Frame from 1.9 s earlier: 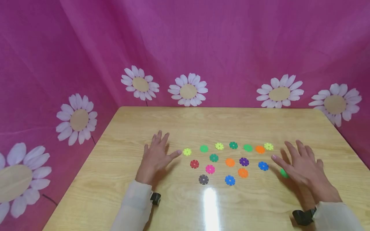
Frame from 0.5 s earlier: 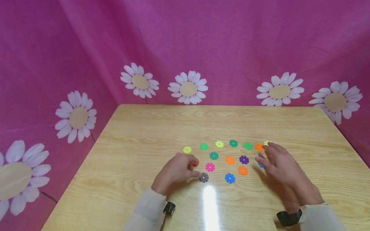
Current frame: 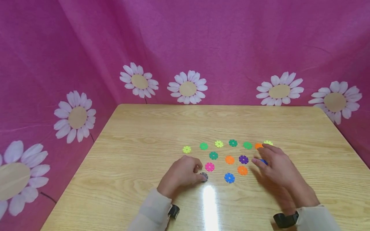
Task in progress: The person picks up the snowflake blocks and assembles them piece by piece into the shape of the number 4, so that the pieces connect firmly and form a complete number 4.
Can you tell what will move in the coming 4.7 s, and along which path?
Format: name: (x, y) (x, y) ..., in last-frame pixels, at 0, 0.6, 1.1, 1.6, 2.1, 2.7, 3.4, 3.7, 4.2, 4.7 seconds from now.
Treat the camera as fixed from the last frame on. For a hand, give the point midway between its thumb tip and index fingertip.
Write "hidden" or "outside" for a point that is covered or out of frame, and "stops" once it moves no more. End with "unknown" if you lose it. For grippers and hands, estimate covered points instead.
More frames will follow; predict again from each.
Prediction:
dark gray snowflake block: (204, 177) (204, 177) (203, 177) (202, 175) (200, 171) (200, 170) (201, 168) (201, 166) (204, 166) (208, 166)
blue snowflake block: (230, 178) (230, 178) (230, 178) (230, 178) (230, 178) (229, 177) (231, 174) (231, 173) (228, 167) (225, 165)
left hand: (205, 172) (206, 176) (204, 176) (205, 176) (205, 175) (205, 171) (205, 168) (205, 167) (209, 166) (213, 166)
right hand: (254, 153) (250, 154) (245, 156) (239, 161) (231, 172) (229, 177) (229, 173) (229, 171) (227, 166) (224, 162)

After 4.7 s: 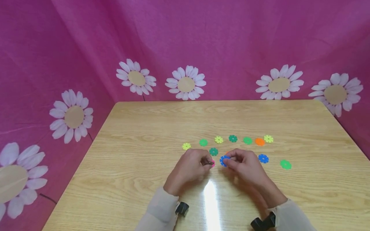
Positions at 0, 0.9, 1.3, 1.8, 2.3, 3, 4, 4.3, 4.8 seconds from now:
blue snowflake block: (225, 161) (221, 162) (220, 163) (220, 164) (219, 164) (216, 163) (212, 163) stops
right hand: (224, 159) (220, 159) (220, 160) (220, 161) (219, 161) (216, 160) (240, 149) (242, 153) (241, 160)

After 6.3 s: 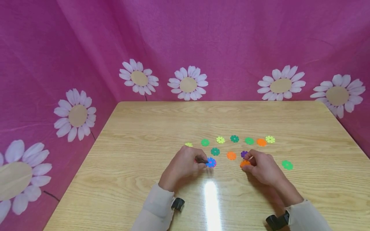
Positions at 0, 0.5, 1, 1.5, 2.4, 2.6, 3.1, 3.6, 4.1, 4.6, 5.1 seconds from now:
blue snowflake block: (211, 162) (213, 163) (214, 163) (215, 163) (216, 165) (216, 165) (214, 163) (214, 163) (210, 162) (207, 163) (202, 163)
orange snowflake block: (245, 164) (238, 160) (231, 159) (226, 161) (224, 163) (224, 163) (222, 161) (222, 161) (219, 163) (216, 164) (212, 164)
left hand: (209, 163) (211, 163) (213, 163) (212, 163) (213, 164) (213, 164) (211, 162) (213, 163) (217, 163) (216, 163) (213, 163)
right hand: (243, 162) (236, 160) (230, 160) (225, 161) (221, 164) (222, 164) (220, 162) (220, 162) (217, 164) (217, 165) (239, 151)

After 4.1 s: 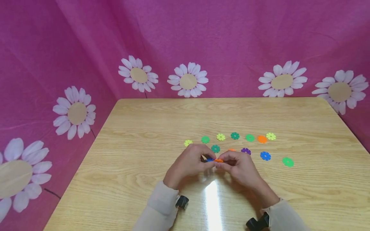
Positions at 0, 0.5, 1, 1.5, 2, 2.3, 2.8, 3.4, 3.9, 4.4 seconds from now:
blue snowflake block: (210, 160) (207, 161) (202, 160) (202, 161) stops
orange snowflake block: (219, 160) (216, 161) stops
purple snowflake block: (246, 151) (246, 151) (246, 151) (246, 151) (245, 151) (244, 150) (244, 150) (247, 148) (240, 154) (229, 159)
right hand: (217, 162) (218, 162) (239, 149) (245, 147) (243, 149) (242, 151) (243, 151) (243, 149) (237, 150) (228, 155)

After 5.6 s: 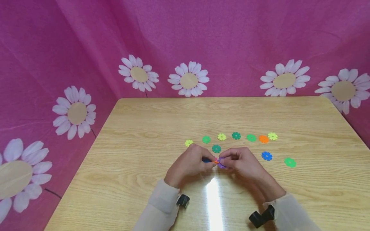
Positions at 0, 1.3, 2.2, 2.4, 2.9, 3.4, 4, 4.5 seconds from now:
blue snowflake block: (207, 160) (207, 160) (204, 160) (203, 160) (203, 160) (203, 159) (201, 159) (199, 161)
orange snowflake block: (216, 162) (216, 162) (212, 160) (211, 160) (211, 160) (211, 160) (210, 160) (208, 161)
purple snowflake block: (222, 163) (221, 163) (218, 161) (217, 161) (217, 161) (217, 160) (215, 160) (214, 162)
left hand: (217, 162) (216, 163) (213, 161) (212, 162) stops
right hand: (221, 158) (220, 159) (246, 146) (250, 146) (259, 149) (262, 152) (261, 154) (257, 153)

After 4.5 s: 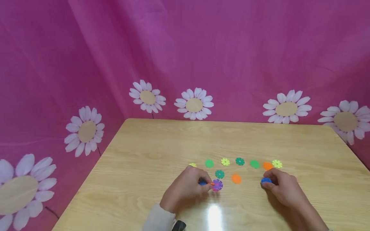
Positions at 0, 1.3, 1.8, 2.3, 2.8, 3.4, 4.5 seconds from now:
blue snowflake block: (266, 182) (232, 183) stops
right hand: (262, 177) (230, 181) stops

